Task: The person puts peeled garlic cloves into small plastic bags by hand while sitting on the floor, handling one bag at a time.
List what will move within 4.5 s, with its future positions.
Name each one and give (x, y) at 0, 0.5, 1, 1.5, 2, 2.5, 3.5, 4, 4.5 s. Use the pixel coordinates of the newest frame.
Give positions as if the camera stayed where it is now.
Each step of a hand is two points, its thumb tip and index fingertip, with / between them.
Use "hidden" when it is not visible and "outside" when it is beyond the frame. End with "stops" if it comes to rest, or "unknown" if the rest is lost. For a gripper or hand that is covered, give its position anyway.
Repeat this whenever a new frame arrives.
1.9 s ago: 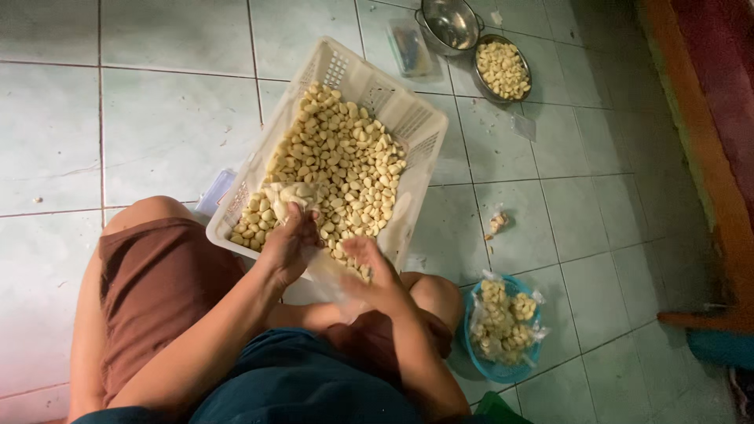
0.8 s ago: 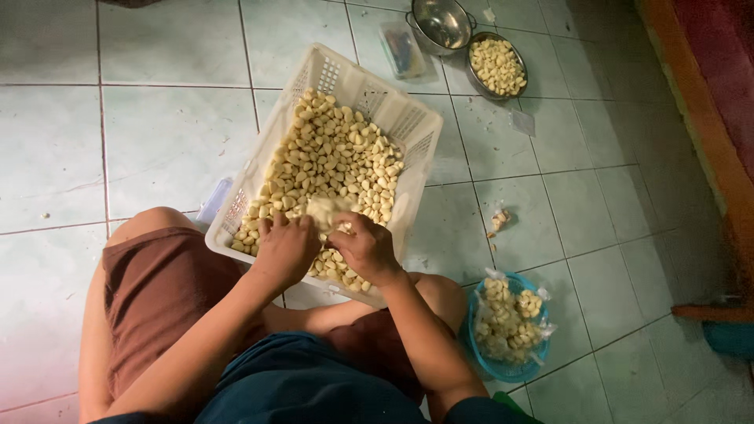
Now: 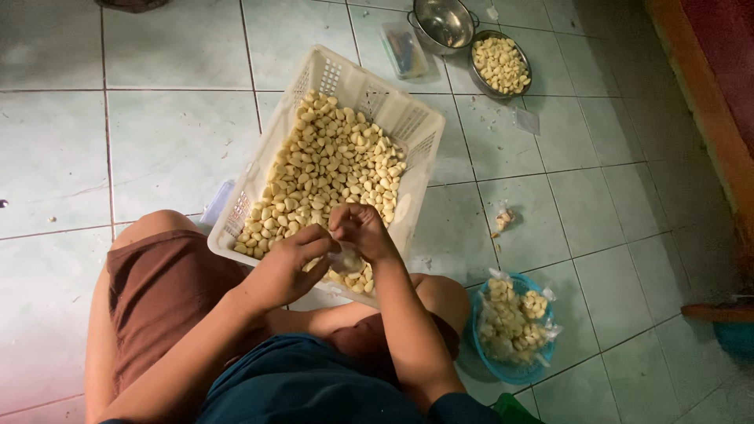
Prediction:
white plastic crate of peeled garlic: (329, 174) (329, 174) (329, 174) (329, 174) (329, 174) (332, 157) (332, 161) (328, 134) (332, 131)
small clear plastic bag for garlic: (343, 258) (339, 252) (334, 246) (332, 252) (329, 264) (524, 309) hidden hidden hidden
left hand: (330, 257)/(336, 259) (325, 247)/(327, 242) (322, 241)/(328, 228) (334, 243)/(330, 231) (334, 255)/(339, 252) (314, 280)/(321, 256) (204, 216)/(245, 222) unknown
right hand: (322, 231)/(329, 225) (325, 255)/(331, 233) (337, 239)/(332, 233) (343, 232)/(336, 218) (348, 239)/(323, 234) (546, 300)/(536, 301) (297, 260)/(318, 232) (299, 238)/(322, 207) (301, 232)/(320, 210)

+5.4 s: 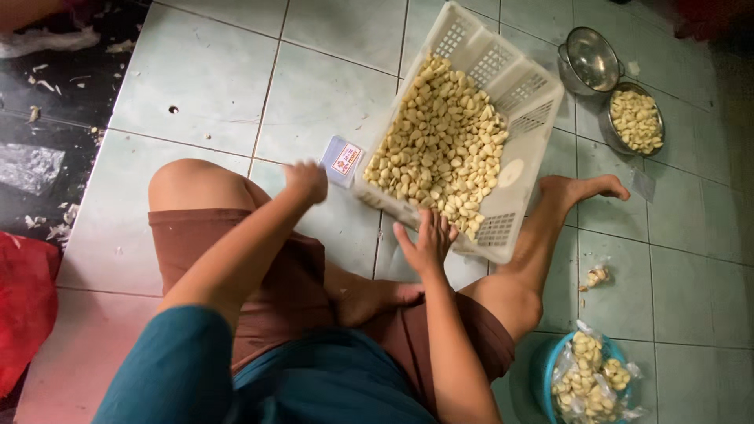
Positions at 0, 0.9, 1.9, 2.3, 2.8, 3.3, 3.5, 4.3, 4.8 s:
white plastic crate of peeled garlic: (457, 133) (427, 160) stops
flat pack of plastic bags with red label: (342, 160) (305, 142) (427, 255) (437, 241) (357, 277) (358, 288) (360, 298) stops
small clear plastic bag for garlic: (28, 167) (28, 167) (28, 167) (9, 157) (237, 156) (373, 218) (386, 241) (399, 238) (380, 254)
left hand: (322, 193)/(323, 177) (273, 145)/(275, 144) (128, 150)/(118, 143) (76, 188)/(55, 170) (220, 227)/(228, 223) (337, 261)/(338, 255) (371, 284)/(366, 289) (386, 292)/(373, 299) (382, 288)/(381, 282)
right hand: (393, 228)/(417, 216) (367, 264)/(392, 249) (443, 260)/(450, 258) (446, 251)/(447, 249) (382, 278)/(367, 268) (374, 304)/(375, 292) (360, 296)/(377, 282) (398, 269)/(406, 267) (393, 259)/(404, 254)

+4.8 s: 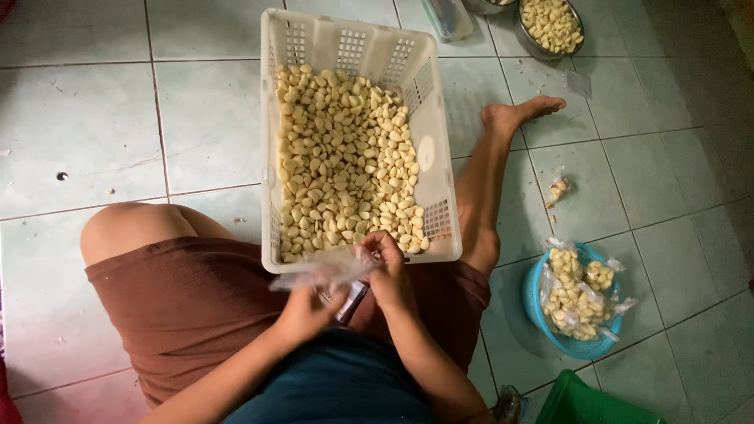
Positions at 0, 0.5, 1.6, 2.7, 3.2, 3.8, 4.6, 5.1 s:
small clear plastic bag for garlic: (324, 269) (340, 250) (309, 182) (314, 192) (309, 201) (316, 196) (343, 195) (331, 183)
left hand: (350, 287)/(348, 281) (337, 264)/(334, 262) (311, 210)/(312, 210) (318, 217)/(323, 218) (311, 216)/(312, 217) (319, 215)/(314, 218) (336, 185)/(335, 183) (327, 175)/(326, 176)
right hand: (352, 254)/(361, 245) (346, 263)/(353, 243) (336, 220)/(338, 188) (325, 190)/(326, 186) (320, 153)/(350, 132) (326, 187)/(326, 162) (346, 183)/(345, 177) (331, 174)/(330, 161)

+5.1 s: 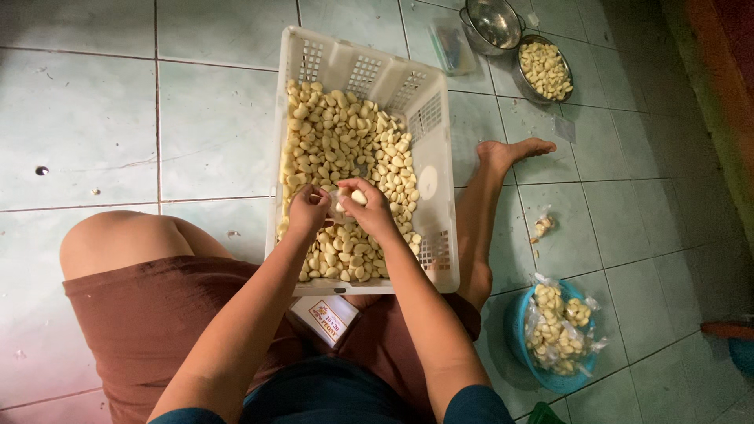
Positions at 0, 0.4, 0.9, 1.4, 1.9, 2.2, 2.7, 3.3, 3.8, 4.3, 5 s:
small clear plastic bag for garlic: (337, 206) (338, 205) (330, 204) (335, 204) (342, 200) (347, 198) (355, 200) (344, 198) (342, 196) (344, 197) (348, 195)
right hand: (338, 198)/(338, 184) (363, 183)/(359, 174) (349, 206)/(351, 190) (365, 184)/(366, 187) (378, 178)/(370, 177) (357, 206)/(357, 198) (378, 191)/(378, 187) (366, 158)/(357, 160) (368, 159)/(357, 166) (360, 195)/(361, 194) (364, 167)/(351, 176)

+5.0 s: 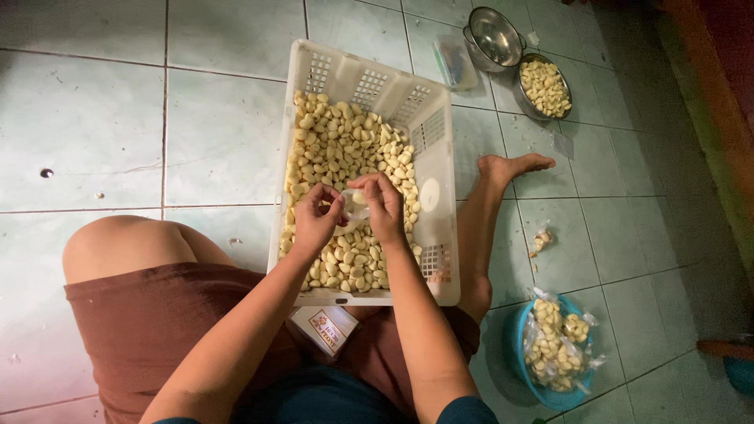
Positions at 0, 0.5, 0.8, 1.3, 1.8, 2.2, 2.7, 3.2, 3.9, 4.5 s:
small clear plastic bag for garlic: (353, 207) (354, 207) (359, 214) (401, 214) (356, 270) (384, 295) (369, 277) (376, 322) (372, 297) (387, 307)
left hand: (342, 198)/(341, 200) (339, 196)/(339, 198) (361, 208)/(354, 193) (365, 232)/(363, 224) (335, 275)/(343, 252) (349, 286)/(373, 309) (366, 316)/(351, 320) (342, 326)/(362, 308) (365, 307)/(369, 296) (368, 293)/(375, 290)
right hand: (370, 180)/(357, 189) (369, 203)/(374, 166) (346, 225)/(348, 201) (461, 199)/(460, 197) (392, 282)/(393, 282) (344, 332)/(357, 338) (399, 322)/(398, 314) (369, 296)/(375, 291) (367, 305)/(366, 289) (383, 299)/(397, 288)

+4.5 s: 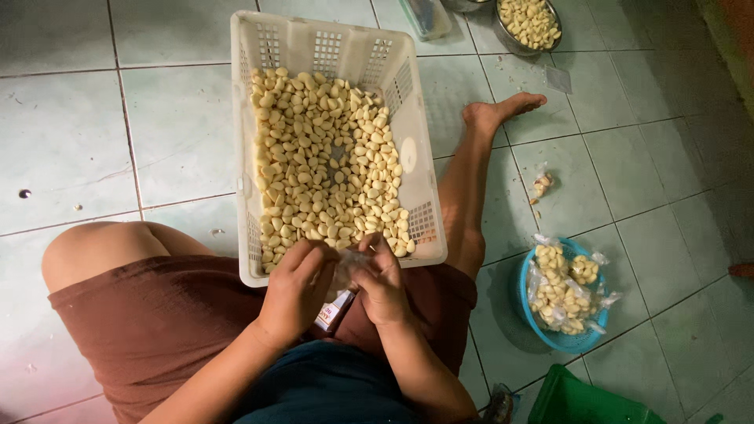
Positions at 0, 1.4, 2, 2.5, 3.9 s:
flat pack of plastic bags with red label: (332, 311) (333, 302) (338, 287) (318, 285) (307, 299)
small clear plastic bag for garlic: (344, 271) (569, 286) (543, 303) hidden hidden
left hand: (332, 261)/(337, 257) (321, 307)/(320, 299) (344, 298)/(337, 300) (306, 250)/(310, 254) (317, 309)/(302, 274)
right hand: (349, 264)/(364, 252) (531, 284)/(558, 287) (475, 306)/(501, 302) (348, 283)/(350, 281) (325, 315)/(327, 322)

